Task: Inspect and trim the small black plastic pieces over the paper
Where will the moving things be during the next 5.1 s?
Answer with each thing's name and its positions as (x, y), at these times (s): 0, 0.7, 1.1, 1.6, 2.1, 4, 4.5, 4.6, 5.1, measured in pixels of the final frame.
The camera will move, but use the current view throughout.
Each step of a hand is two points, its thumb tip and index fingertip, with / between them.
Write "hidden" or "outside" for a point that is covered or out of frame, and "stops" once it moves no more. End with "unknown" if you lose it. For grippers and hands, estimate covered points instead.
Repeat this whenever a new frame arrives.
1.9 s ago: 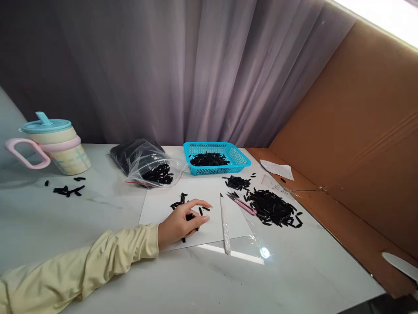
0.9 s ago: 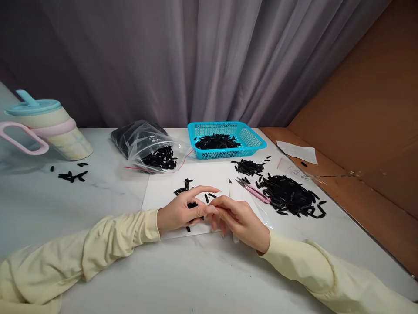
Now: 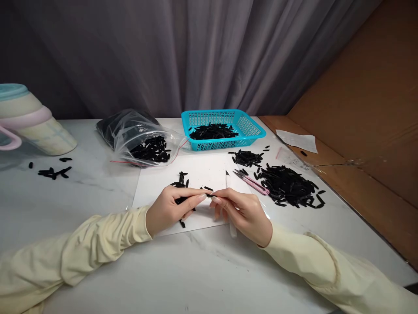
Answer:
left hand: (202, 196)/(211, 194) (201, 198)/(211, 192) (201, 198)/(212, 192) (199, 198)/(210, 190) (199, 198)/(212, 190) (202, 192)/(198, 164) (202, 199)/(204, 165) (203, 199)/(205, 167) (204, 204)/(207, 172)

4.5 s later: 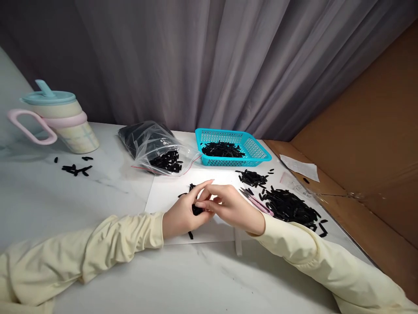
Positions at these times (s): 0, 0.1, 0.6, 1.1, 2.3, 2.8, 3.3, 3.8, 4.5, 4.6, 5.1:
handful of black plastic pieces: (197, 209) (196, 210) (198, 213) (196, 215) (194, 218) (194, 219) (195, 219) (194, 219) (195, 220) (195, 220) (193, 211)
small black plastic piece: hidden hidden hidden (221, 213) (221, 214) (221, 214) (221, 212) (222, 213) (222, 214) (222, 214) (241, 184)
left hand: (212, 213)/(216, 181) (214, 213)/(217, 183) (214, 218)/(218, 188) (213, 217)/(221, 213) (212, 216)/(224, 211) (211, 217)/(226, 210) (211, 217)/(227, 208) (212, 217)/(226, 208) (213, 218)/(227, 210) (212, 218)/(227, 209) (211, 208)/(220, 200)
right hand: (199, 202)/(202, 208) (201, 199)/(206, 206) (203, 205)/(210, 210) (226, 209)/(231, 217) (228, 211)/(228, 221) (228, 212)/(228, 220) (228, 214)/(229, 214) (228, 216)/(227, 213) (229, 218)/(229, 213) (230, 219)/(229, 214) (248, 190)/(243, 187)

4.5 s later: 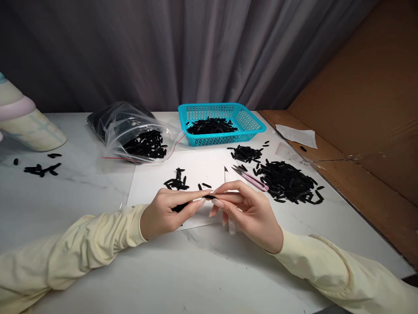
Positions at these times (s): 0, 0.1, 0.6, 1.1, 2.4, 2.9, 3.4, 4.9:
handful of black plastic pieces: (179, 208) (179, 208) (178, 197) (178, 191) (180, 197) stops
small black plastic piece: (209, 197) (210, 197) (232, 161) hidden hidden hidden hidden hidden
small black plastic piece: hidden hidden hidden hidden (198, 201) (200, 199) (200, 199) (210, 193)
left hand: (200, 202)/(215, 192) (199, 202)/(215, 191) (198, 191)/(209, 182) (197, 180)/(206, 176) (199, 192)/(208, 174) (197, 187)/(207, 174) (201, 191)/(209, 175) (199, 194)/(205, 193)
right hand: (217, 200)/(217, 195) (218, 202)/(217, 196) (239, 166)/(233, 164) (201, 193)/(204, 193) (202, 200)/(202, 205) (205, 200)/(206, 202) (205, 200)/(207, 201) (224, 194)/(213, 197)

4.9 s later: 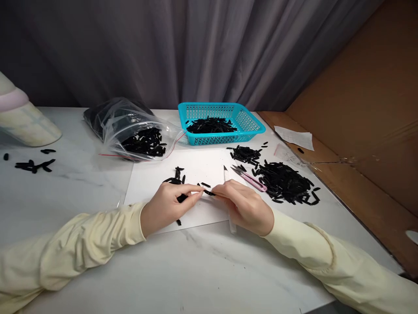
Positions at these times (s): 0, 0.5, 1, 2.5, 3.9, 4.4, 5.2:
left hand: (199, 194)/(204, 193) (198, 194)/(203, 197) (197, 193)/(201, 196) (204, 196)/(209, 198) (202, 185)/(202, 200) (201, 186)/(201, 203) (205, 195)/(203, 200)
right hand: (224, 194)/(213, 197) (226, 195)/(212, 198) (216, 196)/(215, 194) (211, 196)/(212, 196) (213, 195)/(208, 197) (213, 195)/(207, 199) (211, 194)/(207, 204)

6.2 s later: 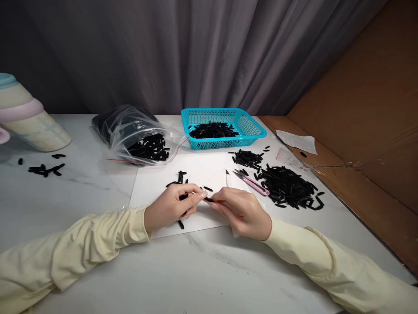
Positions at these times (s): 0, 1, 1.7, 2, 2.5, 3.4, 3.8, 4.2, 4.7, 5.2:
white craft knife: (231, 206) (231, 206) (231, 206) (231, 206) (231, 206) (231, 206) (231, 206) (228, 202) (256, 181) (255, 182)
handful of black plastic pieces: (184, 197) (177, 195) (180, 202) (186, 202) (182, 207) (183, 190) stops
left hand: (206, 194)/(205, 205) (192, 169)/(198, 194) (196, 172)/(193, 197) (203, 183)/(198, 201) (208, 183)/(194, 199) (208, 191)/(200, 199) stops
right hand: (215, 203)/(213, 208) (223, 125)/(219, 123) (189, 192)/(187, 199) (201, 191)/(199, 196) (208, 195)/(210, 196) (212, 202)/(212, 196) (235, 187)/(225, 184) (234, 185)/(234, 191) (230, 199)/(232, 204) (219, 199)/(218, 201)

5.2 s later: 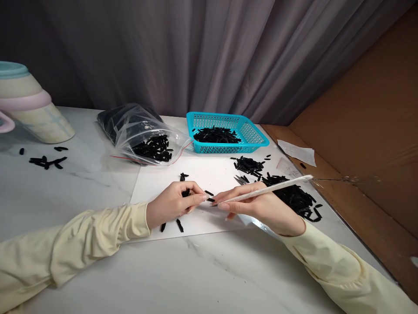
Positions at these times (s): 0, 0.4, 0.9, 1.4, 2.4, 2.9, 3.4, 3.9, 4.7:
white craft knife: (263, 191) (251, 188) (292, 194) (290, 222) (269, 255) (254, 262) (297, 227) (284, 194) (281, 191)
handful of black plastic pieces: (185, 193) (183, 190) (184, 195) (184, 192) (176, 203) (175, 205) (173, 206) (178, 206) (179, 208)
left hand: (210, 195)/(203, 201) (208, 189)/(208, 194) (207, 191)/(205, 200) (208, 195)/(205, 204) (205, 189)/(197, 196) (200, 191)/(198, 196) (205, 192)/(201, 199) (209, 194)/(210, 204) (210, 197)/(209, 208)
right hand: (221, 205)/(220, 206) (219, 195)/(216, 199) (227, 198)/(223, 196) (222, 209)/(218, 206) (223, 210)/(215, 215) (217, 211)/(207, 217) (229, 188)/(234, 197) (223, 203)/(237, 210) (223, 204)/(235, 211)

